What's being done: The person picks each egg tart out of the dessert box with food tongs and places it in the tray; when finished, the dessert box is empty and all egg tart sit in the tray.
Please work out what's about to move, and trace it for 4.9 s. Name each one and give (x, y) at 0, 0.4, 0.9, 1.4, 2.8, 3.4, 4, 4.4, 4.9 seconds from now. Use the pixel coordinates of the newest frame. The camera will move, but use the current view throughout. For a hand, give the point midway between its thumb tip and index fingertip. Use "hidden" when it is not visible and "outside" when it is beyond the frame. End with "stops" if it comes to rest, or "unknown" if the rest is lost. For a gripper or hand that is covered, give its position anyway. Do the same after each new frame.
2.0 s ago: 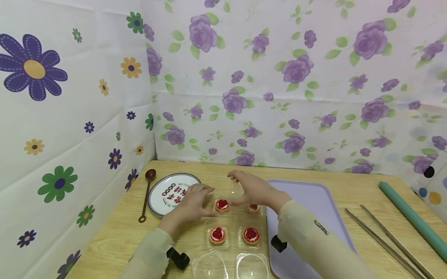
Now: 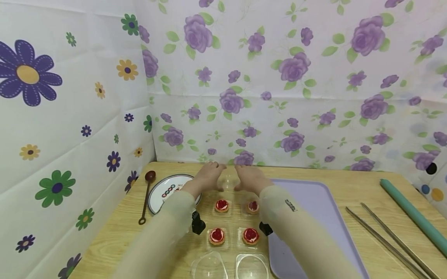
left hand: (222, 177) (222, 180) (221, 180) (225, 174) (237, 196) (238, 199) (242, 202) (244, 206) (244, 207)
right hand: (232, 176) (233, 182) (232, 180) (231, 176) (244, 201) stops

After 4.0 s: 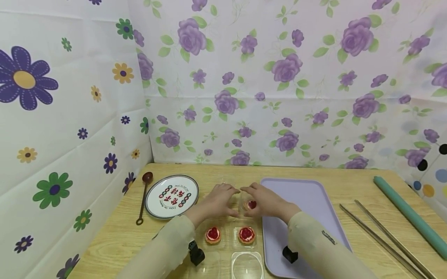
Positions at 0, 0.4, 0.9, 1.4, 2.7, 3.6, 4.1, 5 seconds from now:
left hand: (237, 201) (239, 205) (239, 206) (237, 206) (236, 204) (234, 205) (236, 201) (244, 190)
right hand: (239, 200) (237, 200) (238, 203) (237, 204) (237, 202) (240, 197) (255, 190) (256, 185)

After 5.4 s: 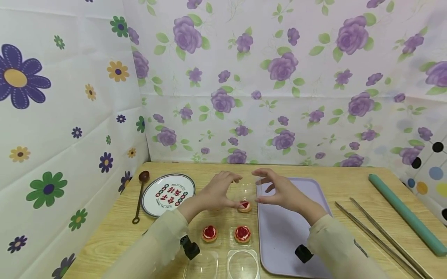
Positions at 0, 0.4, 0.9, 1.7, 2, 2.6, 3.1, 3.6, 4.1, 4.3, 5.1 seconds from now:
left hand: (240, 190) (238, 183) (236, 174) (236, 177) (236, 179) (236, 180) (238, 174) (240, 170) (238, 175) (232, 179) (224, 217)
right hand: (251, 184) (251, 182) (249, 174) (249, 177) (249, 180) (248, 181) (249, 177) (254, 174) (265, 179) (272, 186) (309, 218)

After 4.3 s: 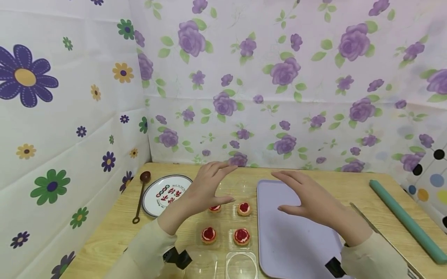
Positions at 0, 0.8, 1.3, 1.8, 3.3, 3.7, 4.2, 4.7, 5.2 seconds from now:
metal food tongs: (390, 242) (390, 242) (390, 242) (390, 242) (380, 242) (381, 242) (382, 232) (367, 224) (344, 226)
left hand: (233, 181) (224, 218) (224, 224) (225, 229) (228, 231) (228, 231) unknown
right hand: (272, 188) (309, 221) (333, 225) (350, 224) (371, 237) (372, 239) (377, 231) (365, 227) (340, 230)

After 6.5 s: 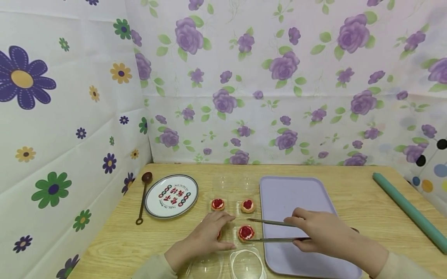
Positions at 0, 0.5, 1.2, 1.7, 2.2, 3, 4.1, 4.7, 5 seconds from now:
metal food tongs: (298, 232) (291, 230) (288, 227) (293, 227) (311, 225) (342, 236) (353, 255) (360, 250) (352, 238)
egg tart with red topping: (246, 233) (246, 233) (246, 232) (247, 227) (259, 218) (288, 221) (301, 237) stops
right hand: (284, 230) (278, 228) (275, 228) (278, 226) (294, 223) (326, 233) (342, 252) (347, 248) (341, 237)

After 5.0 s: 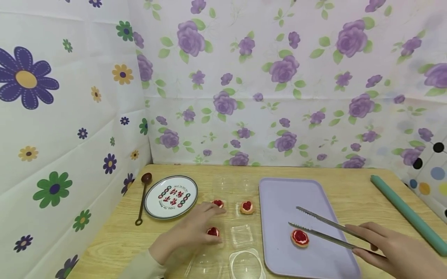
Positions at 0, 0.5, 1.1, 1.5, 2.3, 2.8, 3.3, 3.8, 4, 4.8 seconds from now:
metal food tongs: (351, 239) (332, 227) (289, 225) (266, 232) (253, 234) (252, 233) (256, 232) (275, 228) (286, 226) (328, 237)
egg tart with red topping: (212, 234) (212, 234) (212, 234) (212, 234) (212, 234) (212, 235) (215, 231) (228, 219) (236, 215) (273, 218)
left hand: (221, 222) (214, 225) (208, 229) stops
right hand: (339, 238) (318, 225) (274, 223) (254, 228) (243, 234) (242, 233) (246, 232) (262, 225) (270, 224) (310, 237)

